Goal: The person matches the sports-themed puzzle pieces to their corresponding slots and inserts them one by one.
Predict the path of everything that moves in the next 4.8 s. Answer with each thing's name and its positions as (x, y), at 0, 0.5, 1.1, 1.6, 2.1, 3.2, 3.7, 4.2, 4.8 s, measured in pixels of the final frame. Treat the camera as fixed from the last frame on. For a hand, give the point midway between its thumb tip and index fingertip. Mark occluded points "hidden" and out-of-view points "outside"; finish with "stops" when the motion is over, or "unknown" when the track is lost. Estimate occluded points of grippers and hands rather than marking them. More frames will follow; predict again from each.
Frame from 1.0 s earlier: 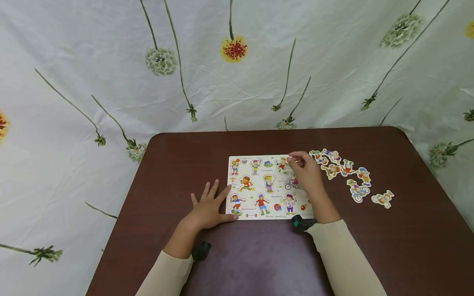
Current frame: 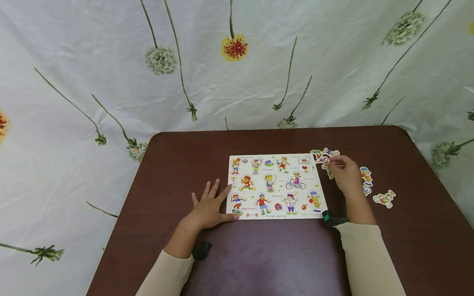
running child puzzle piece: (329, 169) (329, 169) (330, 171) (329, 166) (320, 166) (273, 179) (255, 183) (247, 184) (245, 184)
right hand: (320, 161) (323, 168) (323, 168) (323, 164) (311, 163) (265, 177) (246, 181) (238, 182) (236, 184)

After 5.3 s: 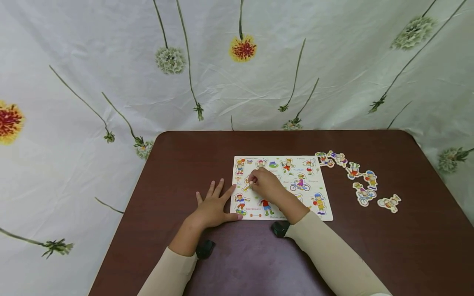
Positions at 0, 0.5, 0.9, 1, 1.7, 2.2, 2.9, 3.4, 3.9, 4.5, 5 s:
skateboarding child puzzle piece: (324, 160) (324, 160) (324, 160) (324, 160) (324, 160) (324, 160) (324, 160) (324, 159) (320, 157) (308, 162) (283, 179)
right hand: (241, 183) (240, 180) (247, 170) (249, 168) (282, 154) (306, 151) (316, 158) (316, 159) (315, 156) (300, 161) (275, 174)

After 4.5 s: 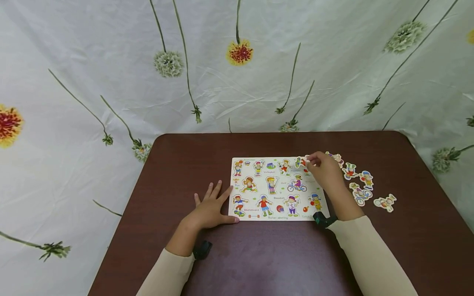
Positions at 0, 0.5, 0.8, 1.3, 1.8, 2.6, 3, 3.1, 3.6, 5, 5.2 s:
skateboarding child puzzle piece: (304, 163) (280, 180) (266, 189) (245, 202) (241, 206) stops
right hand: (297, 161) (272, 175) (258, 183) (237, 196) (231, 201) (229, 202) (229, 203) (229, 203) (228, 189) (290, 155) (305, 156)

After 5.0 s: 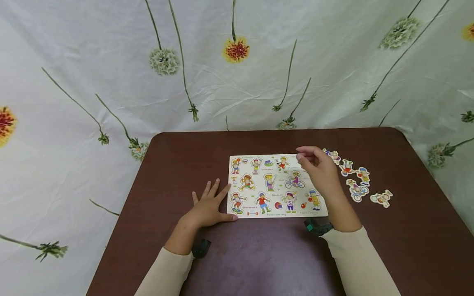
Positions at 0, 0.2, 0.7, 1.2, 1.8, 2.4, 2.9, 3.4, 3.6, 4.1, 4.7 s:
cycling child puzzle piece: (357, 191) (357, 191) (357, 191) (357, 191) (356, 190) (349, 186) (335, 184) (320, 180) (314, 180) (299, 179) (295, 180)
right hand: (287, 152) (302, 153) (340, 160) (345, 182) (344, 189) (338, 186) (324, 184) (312, 181) (306, 180) (291, 179) (285, 180)

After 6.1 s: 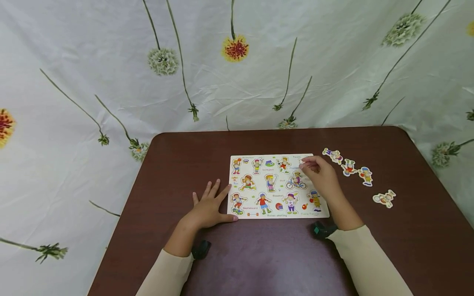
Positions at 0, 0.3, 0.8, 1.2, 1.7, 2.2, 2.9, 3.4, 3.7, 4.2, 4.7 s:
rope-skipping child puzzle piece: hidden hidden hidden hidden (384, 200) (384, 200) (382, 198) (374, 189) (367, 187) (346, 178) (327, 168)
right hand: (292, 163) (298, 158) (316, 158) (342, 166) (367, 179) (374, 195) (374, 196) (364, 191) (355, 186) (335, 178) (316, 169)

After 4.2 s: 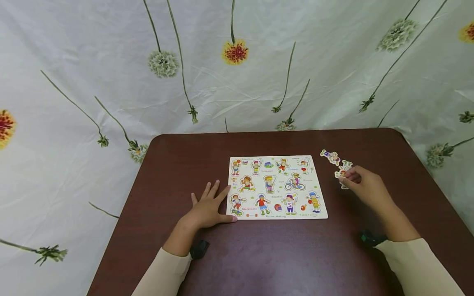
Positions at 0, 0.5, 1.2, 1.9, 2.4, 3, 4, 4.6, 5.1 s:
rope-skipping child puzzle piece: (344, 178) (325, 169) (308, 166) (305, 166) stops
right hand: (333, 179) (314, 170) (297, 165) (294, 165) (295, 164) (308, 157) (344, 163) (354, 174) (353, 176)

